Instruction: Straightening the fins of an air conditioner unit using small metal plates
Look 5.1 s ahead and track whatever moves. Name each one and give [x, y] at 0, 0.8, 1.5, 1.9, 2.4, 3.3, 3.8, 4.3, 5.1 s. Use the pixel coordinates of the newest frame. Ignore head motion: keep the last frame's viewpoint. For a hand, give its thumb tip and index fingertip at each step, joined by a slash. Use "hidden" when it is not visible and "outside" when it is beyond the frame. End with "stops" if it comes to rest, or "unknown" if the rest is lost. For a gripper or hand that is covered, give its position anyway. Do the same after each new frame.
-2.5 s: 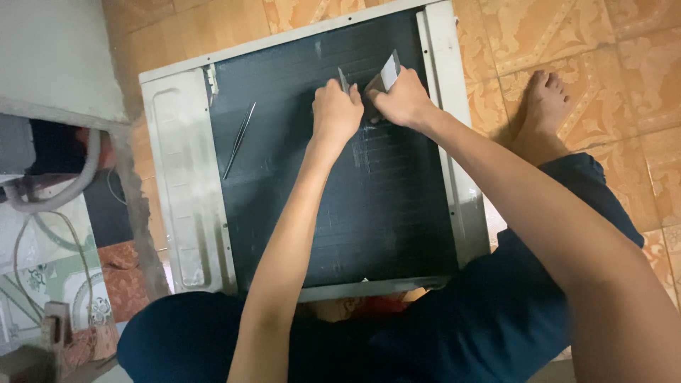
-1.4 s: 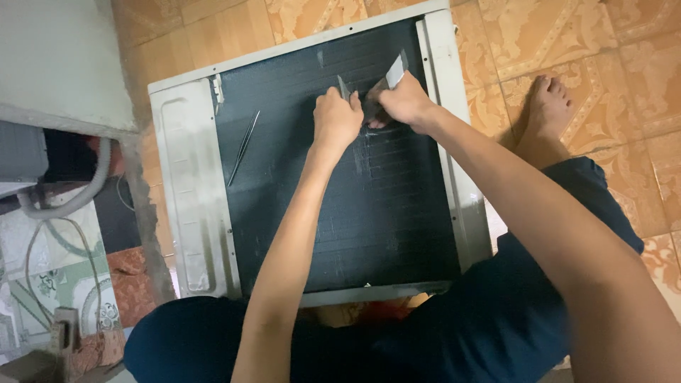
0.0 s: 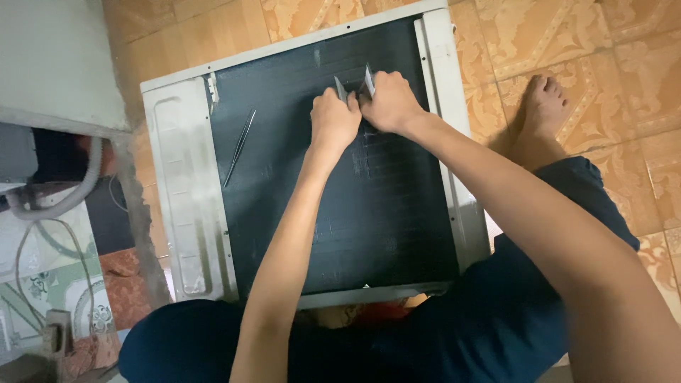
small gray metal plate: [340, 90] [337, 93] [343, 107] [345, 106] [348, 105] [353, 119] stops
shiny metal plate with white label: [368, 83] [387, 84] [388, 92] [370, 94] [386, 98] [382, 102] [377, 107] [392, 114] [394, 115]
left hand: [352, 97]/[345, 112] [347, 99]/[342, 111] [352, 112]/[344, 123] [355, 111]/[348, 125] [357, 111]/[350, 124] [360, 125]/[352, 135] [358, 125]/[355, 138] [357, 123]/[350, 133] [357, 126]/[354, 138]
right hand: [362, 102]/[372, 105] [369, 98]/[362, 97] [376, 108]/[370, 101] [365, 114]/[370, 112] [373, 115]/[366, 112] [371, 118]/[368, 114] [359, 128]/[370, 125] [370, 125]/[367, 124] [368, 129]/[371, 128]

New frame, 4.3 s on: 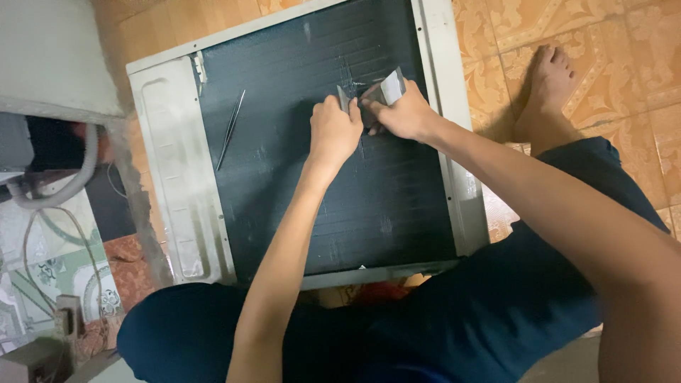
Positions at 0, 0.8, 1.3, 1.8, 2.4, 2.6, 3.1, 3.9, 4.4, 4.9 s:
small gray metal plate: [344, 100] [346, 101] [346, 110] [353, 109] [349, 106] [350, 115] [345, 114] [350, 111] stops
shiny metal plate with white label: [386, 90] [389, 91] [362, 86] [375, 93] [381, 78] [395, 68] [387, 85] [378, 87] [367, 86] [381, 97]
left hand: [351, 102]/[344, 113] [351, 106]/[348, 118] [355, 123]/[352, 126] [355, 116]/[357, 126] [356, 113]/[353, 124] [357, 120]/[351, 132] [354, 116]/[346, 127] [357, 117]/[352, 128] [354, 121]/[355, 131] [355, 115]/[353, 123]
right hand: [364, 103]/[360, 103] [362, 108]/[365, 107] [347, 101]/[360, 107] [357, 104]/[363, 111] [373, 97]/[369, 95] [387, 80]/[378, 73] [381, 95]/[371, 88] [370, 104]/[367, 91] [367, 103]/[369, 110] [362, 113]/[371, 109]

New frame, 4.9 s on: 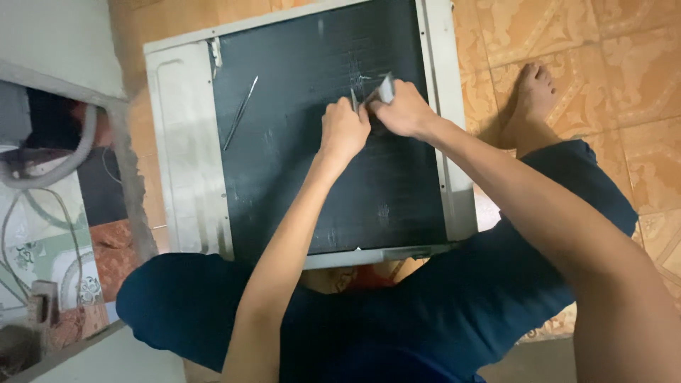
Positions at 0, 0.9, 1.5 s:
small gray metal plate: [354, 101] [221, 110] [190, 180]
shiny metal plate with white label: [383, 90] [442, 25] [454, 42]
left hand: [357, 107]/[354, 116] [227, 108]/[227, 95] [199, 171]/[203, 178]
right hand: [365, 104]/[372, 103] [423, 47]/[428, 7] [450, 52]/[444, 38]

